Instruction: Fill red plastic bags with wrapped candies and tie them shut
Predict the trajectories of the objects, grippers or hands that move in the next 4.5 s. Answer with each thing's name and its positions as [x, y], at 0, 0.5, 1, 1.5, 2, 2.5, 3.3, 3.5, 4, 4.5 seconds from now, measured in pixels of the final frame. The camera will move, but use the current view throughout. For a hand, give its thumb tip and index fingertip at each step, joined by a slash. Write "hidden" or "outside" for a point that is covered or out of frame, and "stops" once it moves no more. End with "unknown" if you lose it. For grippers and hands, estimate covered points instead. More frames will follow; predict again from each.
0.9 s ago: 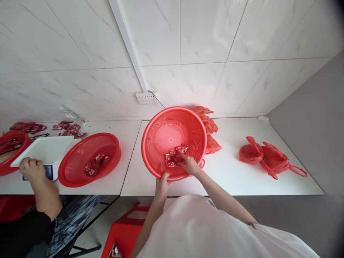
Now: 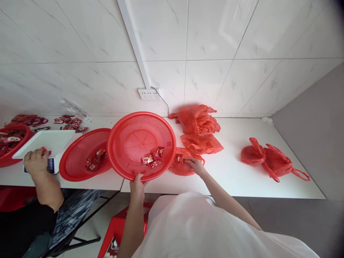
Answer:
red plastic colander basket: [141, 145] [154, 146] [167, 145] [156, 138] [135, 138] [128, 142] [171, 143] [173, 145] [148, 141] [136, 146]
handful of wrapped candies: hidden hidden [169, 163] [184, 158] [198, 164] [187, 164] hidden hidden hidden hidden
handful of wrapped candies: hidden hidden hidden hidden hidden [150, 152] [175, 164] [180, 160] [184, 162] [183, 166]
left hand: [143, 174]/[141, 170] [151, 175]/[148, 169] [163, 172]/[161, 166] [155, 166]/[153, 162] [141, 166]/[139, 163] [138, 171]/[135, 168] [167, 174]/[166, 169] [165, 175]/[164, 169] [148, 171]/[146, 167] [140, 174]/[138, 171]
right hand: [187, 160]/[185, 160] [181, 158]/[181, 148] [168, 172]/[168, 165] [181, 156]/[178, 154] [197, 152]/[195, 159] [196, 158]/[187, 163] [174, 163]/[171, 162] [177, 158]/[177, 154] [186, 154]/[182, 155] unknown

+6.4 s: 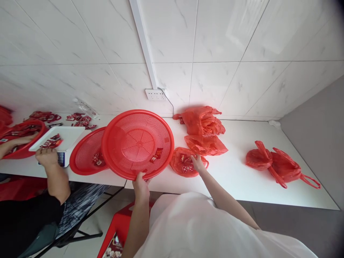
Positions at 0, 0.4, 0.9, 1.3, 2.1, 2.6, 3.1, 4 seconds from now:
red plastic colander basket: [138, 145] [158, 142] [165, 146] [170, 147] [131, 147] [134, 148] [138, 144] [140, 147]
handful of wrapped candies: [157, 155] [171, 155] [168, 172] [179, 164] [190, 164] [195, 166] [195, 166] [187, 164]
left hand: [145, 172]/[142, 169] [157, 173]/[153, 167] [162, 176]/[161, 170] [163, 175]/[162, 171] [136, 176]/[134, 174] [138, 177]/[136, 174] [142, 174]/[139, 172] [142, 175]/[140, 172]

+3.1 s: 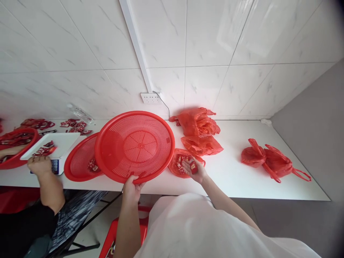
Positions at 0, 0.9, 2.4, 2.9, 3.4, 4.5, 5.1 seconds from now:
red plastic colander basket: [135, 147] [136, 149] [157, 166] [126, 172] [100, 156] [90, 153] [90, 153]
red plastic colander basket: [91, 156] [91, 156] [93, 153] [116, 128] [137, 138] [149, 139] [151, 137]
handful of wrapped candies: [192, 166] [184, 165] hidden hidden hidden hidden hidden
left hand: [139, 176]/[136, 174] [139, 177]/[137, 174] [108, 164]/[109, 162] [112, 158]/[112, 154] [128, 169]/[128, 165] [144, 157]/[143, 156] [173, 160]/[169, 161]
right hand: [192, 158]/[186, 159] [188, 160]/[186, 162] [182, 176]/[182, 176] [147, 168]/[148, 168] [142, 168]/[141, 167] [184, 180]/[181, 180] [199, 167]/[202, 165]

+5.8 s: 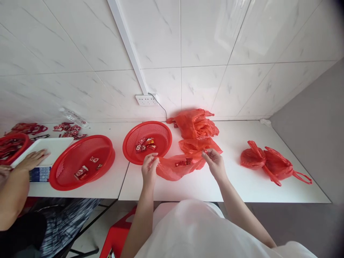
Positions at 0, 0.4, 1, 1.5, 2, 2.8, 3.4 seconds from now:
red plastic bag for candies: [180, 166] [181, 177] [179, 185] [170, 188] [179, 197] [173, 177] [180, 179]
left hand: [157, 158]/[158, 162] [186, 167]/[187, 162] [174, 159]/[180, 160] [173, 172]/[178, 175] [176, 170]/[178, 171] [156, 161]/[155, 166] [168, 168]/[167, 170]
right hand: [203, 152]/[203, 154] [183, 170]/[178, 169] [190, 163]/[190, 162] [184, 169]/[181, 167] [183, 164]/[182, 163] [210, 147]/[206, 154] [185, 168]/[187, 159]

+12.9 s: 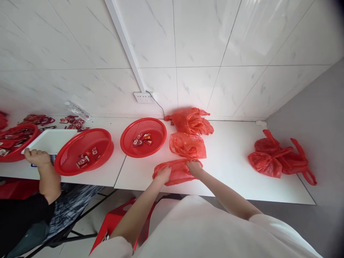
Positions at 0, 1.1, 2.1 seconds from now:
red plastic colander basket: [144, 138] [140, 137] [170, 148]
empty red plastic bag: [177, 172] [168, 167] hidden
right hand: [190, 170]/[186, 165] [175, 171]/[174, 166] [173, 161]/[177, 151]

